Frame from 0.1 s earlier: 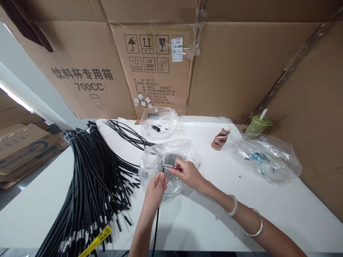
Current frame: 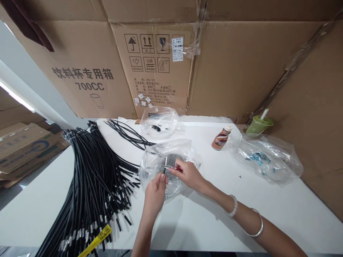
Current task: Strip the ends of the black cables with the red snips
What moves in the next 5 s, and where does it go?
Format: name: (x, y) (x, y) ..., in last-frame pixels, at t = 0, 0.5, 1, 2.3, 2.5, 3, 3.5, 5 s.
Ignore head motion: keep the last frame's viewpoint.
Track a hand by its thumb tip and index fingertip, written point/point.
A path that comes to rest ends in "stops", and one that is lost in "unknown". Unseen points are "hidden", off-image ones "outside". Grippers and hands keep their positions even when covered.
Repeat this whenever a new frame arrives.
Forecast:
red snips: (175, 168) (177, 167) (175, 169) (181, 164) (180, 163) (176, 162) (172, 164) (173, 159)
black cable: (163, 173) (162, 172) (161, 174) (168, 169) (166, 167) (166, 167) (162, 167) (163, 176)
left hand: (167, 172)/(166, 184) (162, 176)/(166, 182) (161, 175)/(164, 186) (167, 173)/(169, 182) (165, 171)/(167, 178) (164, 172)/(168, 175) (162, 171)/(166, 172) (164, 165)/(159, 175)
right hand: (169, 169)/(179, 172) (170, 169)/(181, 171) (168, 170)/(180, 174) (174, 164)/(186, 169) (172, 163)/(184, 169) (171, 161)/(182, 168) (168, 163)/(178, 169) (168, 159)/(177, 164)

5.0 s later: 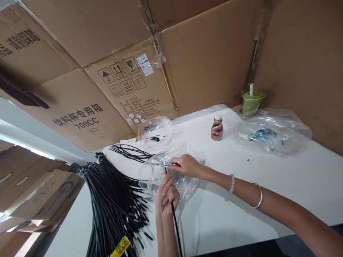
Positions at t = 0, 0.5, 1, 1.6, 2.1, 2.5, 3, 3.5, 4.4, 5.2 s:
red snips: (173, 165) (174, 165) (171, 168) (170, 169) (173, 167) (173, 162) (176, 170) (179, 173) (188, 168) (186, 171)
black cable: (168, 184) (167, 187) (165, 189) (166, 188) (166, 185) (170, 180) (162, 183) (169, 179) (177, 178) (176, 180)
left hand: (166, 174)/(164, 185) (166, 174)/(161, 188) (165, 176)/(157, 190) (164, 176)/(159, 193) (169, 175)/(161, 187) (171, 172)/(167, 181) (164, 177)/(169, 182) (171, 179)/(175, 178) (177, 177)/(180, 171) (175, 179)/(180, 176)
right hand: (168, 167)/(179, 169) (170, 167)/(180, 168) (166, 172)/(177, 172) (166, 173)/(177, 172) (167, 171)/(179, 172) (169, 165)/(180, 168) (170, 172)/(183, 176) (175, 167)/(181, 179) (183, 164)/(192, 172) (182, 165)/(190, 175)

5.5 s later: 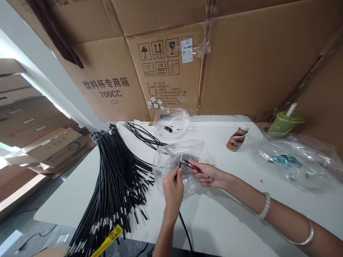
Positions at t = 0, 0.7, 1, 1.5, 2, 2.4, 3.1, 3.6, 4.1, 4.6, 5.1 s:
red snips: (192, 167) (208, 176) (198, 196) (188, 180) (179, 190) (189, 218) (191, 217) (193, 205) (201, 187) (197, 190) (212, 183)
black cable: (177, 172) (173, 187) (170, 197) (173, 204) (157, 203) (169, 199) (171, 202) (173, 199) stops
left hand: (180, 169)/(184, 168) (172, 182)/(166, 204) (172, 191)/(168, 217) (178, 199)/(177, 217) (167, 195)/(176, 197) (170, 195)/(180, 197) (171, 197)/(182, 203) (181, 194)/(187, 203) (183, 193)/(191, 199) (187, 196)/(191, 204) (181, 194)/(185, 195)
right hand: (190, 160)/(197, 172) (195, 174)/(203, 181) (200, 178)/(182, 181) (192, 190)/(207, 189) (183, 186)/(193, 189) (196, 190)/(206, 206) (199, 197)/(203, 203) (200, 196)/(208, 198) (203, 195)/(210, 198) (203, 194)/(206, 200) (214, 190)/(216, 183)

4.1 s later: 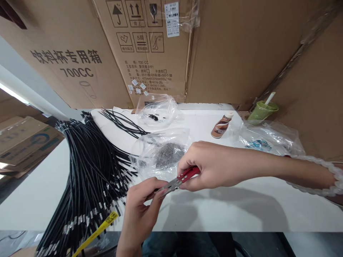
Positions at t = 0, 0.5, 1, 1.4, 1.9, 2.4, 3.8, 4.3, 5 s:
red snips: (182, 179) (178, 183) (194, 175) (195, 179) (195, 178) (194, 177) (181, 145) (175, 165) (174, 174)
black cable: (155, 193) (155, 194) (154, 193) (154, 197) (157, 195) (157, 194) (154, 176) (161, 188) (159, 192)
left hand: (165, 187)/(172, 193) (168, 189)/(173, 197) (161, 189)/(165, 189) (161, 194)/(165, 193) (162, 194)/(167, 192) (160, 192)/(164, 190) (157, 174)/(156, 173) (164, 187)/(166, 188) (161, 190)/(165, 192)
right hand: (184, 188)/(192, 190) (184, 187)/(187, 193) (195, 183)/(198, 174) (196, 183)/(198, 176) (194, 181)/(197, 176) (191, 181)/(194, 173) (176, 152)/(181, 150) (176, 182)/(180, 182) (170, 189)/(180, 189)

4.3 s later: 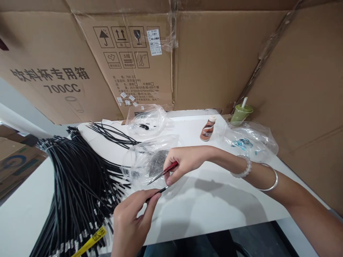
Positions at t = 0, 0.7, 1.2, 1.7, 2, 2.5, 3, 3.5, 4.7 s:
red snips: (166, 171) (165, 180) (175, 181) (180, 178) (175, 192) (162, 210) (161, 202) (154, 195) (173, 159)
black cable: (154, 196) (152, 200) (144, 198) (149, 195) (146, 201) (138, 213) (140, 220) (148, 226) (116, 208)
blue foil scrap: hidden hidden hidden hidden hidden hidden hidden (164, 211) (162, 161)
left hand: (157, 194)/(159, 195) (154, 198)/(158, 199) (149, 193)/(152, 196) (153, 191)/(156, 189) (153, 194)/(156, 196) (147, 205)/(152, 206) (147, 215)/(152, 210) (150, 227)/(156, 220) (118, 210)/(119, 203)
right hand: (167, 187)/(172, 187) (162, 194)/(172, 194) (156, 183)/(161, 190) (169, 173)/(174, 182) (170, 181)/(164, 174) (160, 191)/(156, 190) (167, 196)/(161, 199) (162, 223)/(162, 210) (166, 161)/(164, 161)

